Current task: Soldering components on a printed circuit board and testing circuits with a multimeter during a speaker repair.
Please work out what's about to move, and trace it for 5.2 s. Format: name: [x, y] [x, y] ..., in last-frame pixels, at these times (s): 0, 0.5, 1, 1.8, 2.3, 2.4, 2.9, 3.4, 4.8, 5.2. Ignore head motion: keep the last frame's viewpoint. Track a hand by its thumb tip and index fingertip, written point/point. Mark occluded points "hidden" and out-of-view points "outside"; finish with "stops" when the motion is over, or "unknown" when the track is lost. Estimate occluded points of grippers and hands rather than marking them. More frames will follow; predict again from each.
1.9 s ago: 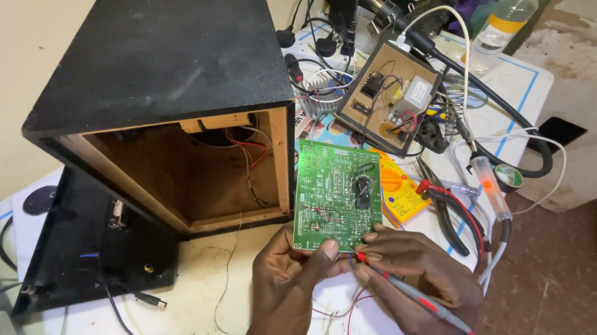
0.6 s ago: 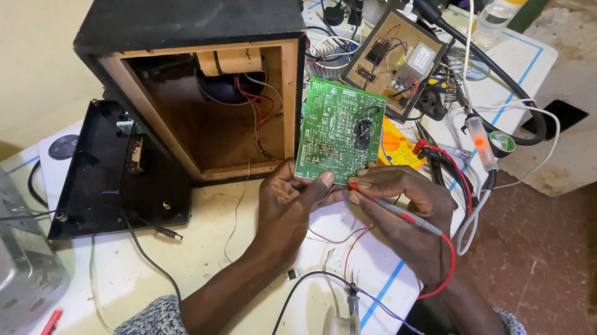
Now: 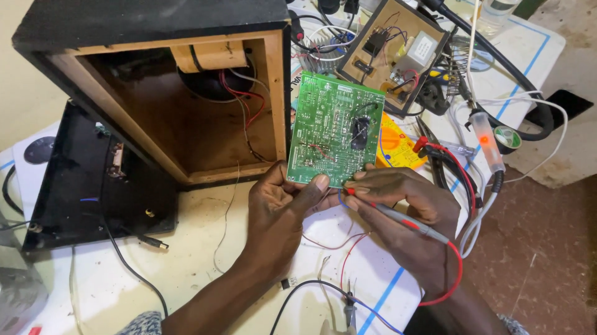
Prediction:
red and grey multimeter probe: [397, 217] [398, 214] [398, 211] [398, 204] [390, 199] [390, 202] [386, 202] [368, 219] [369, 228] [369, 224]
left hand: [326, 180]/[308, 188] [327, 179]/[310, 192] [327, 176]/[320, 173] [326, 171]/[322, 163] [326, 173]/[321, 163] [326, 174]/[320, 162] [326, 174]/[322, 165] [328, 176]/[326, 169] [327, 178]/[325, 170] [327, 178]/[323, 174]
right hand: [350, 213]/[361, 196] [355, 212]/[361, 191] [368, 209]/[363, 187] [349, 185]/[359, 178] [351, 190]/[355, 175] [353, 192]/[355, 175] [385, 204]/[362, 186] [359, 223]/[349, 200] [358, 231]/[346, 207] [354, 210]/[353, 210]

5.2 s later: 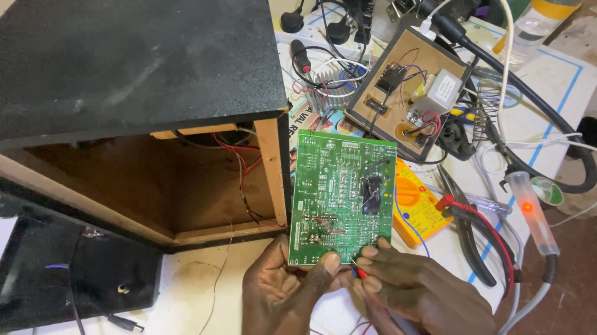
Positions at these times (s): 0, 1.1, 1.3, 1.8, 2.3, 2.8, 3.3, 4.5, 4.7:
green printed circuit board: [342, 200] [342, 199] [341, 200] [340, 199] [339, 197] [340, 198] [343, 198] [344, 221] [344, 221]
red and grey multimeter probe: [386, 309] [392, 309] [391, 309] [396, 307] [401, 307] [406, 313] [420, 333] stops
soldering iron with translucent glowing handle: [527, 207] [527, 207] [527, 207] [527, 207] [527, 207] [527, 207] [527, 207] [566, 272] [572, 281]
left hand: [336, 258]/[331, 247] [336, 258]/[333, 241] [335, 257]/[331, 245] [336, 257]/[334, 238] [336, 257]/[334, 242] [338, 256]/[333, 239] [336, 275]/[334, 274] [330, 302]/[340, 292] [330, 303]/[338, 295]
right hand: [368, 294]/[367, 289] [367, 302]/[355, 291] [373, 304]/[356, 286] [384, 307]/[361, 274] [405, 323]/[373, 285] [391, 307]/[370, 288] [469, 301]/[438, 266] unknown

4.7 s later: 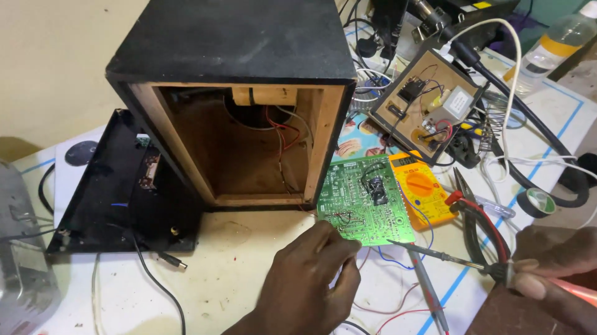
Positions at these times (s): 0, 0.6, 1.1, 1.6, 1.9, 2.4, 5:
soldering iron with translucent glowing handle: [558, 284] [535, 282] [533, 287] [531, 287] [527, 286] [527, 289] outside
left hand: [351, 258]/[359, 250] [341, 263]/[348, 259] [351, 260]/[352, 244] [347, 259]/[351, 250] [345, 259]/[351, 249] [349, 259]/[352, 248] [300, 229]/[300, 214]
right hand: [521, 274]/[517, 283] [497, 268]/[501, 278] [482, 272]/[494, 265] [480, 273]/[497, 265] [479, 272]/[493, 268] [469, 276]/[486, 275] [571, 216]/[587, 224]

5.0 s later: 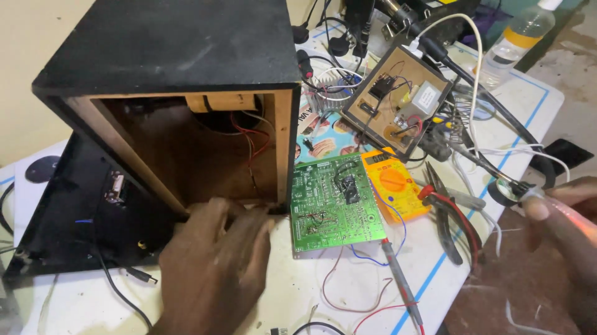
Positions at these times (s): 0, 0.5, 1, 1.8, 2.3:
soldering iron with translucent glowing handle: [558, 208] [581, 195] outside [585, 159] [528, 85]
left hand: [269, 230]/[269, 214] [335, 253]/[336, 235] [357, 261]/[339, 264] [333, 260]/[321, 279] [335, 266]/[321, 278]

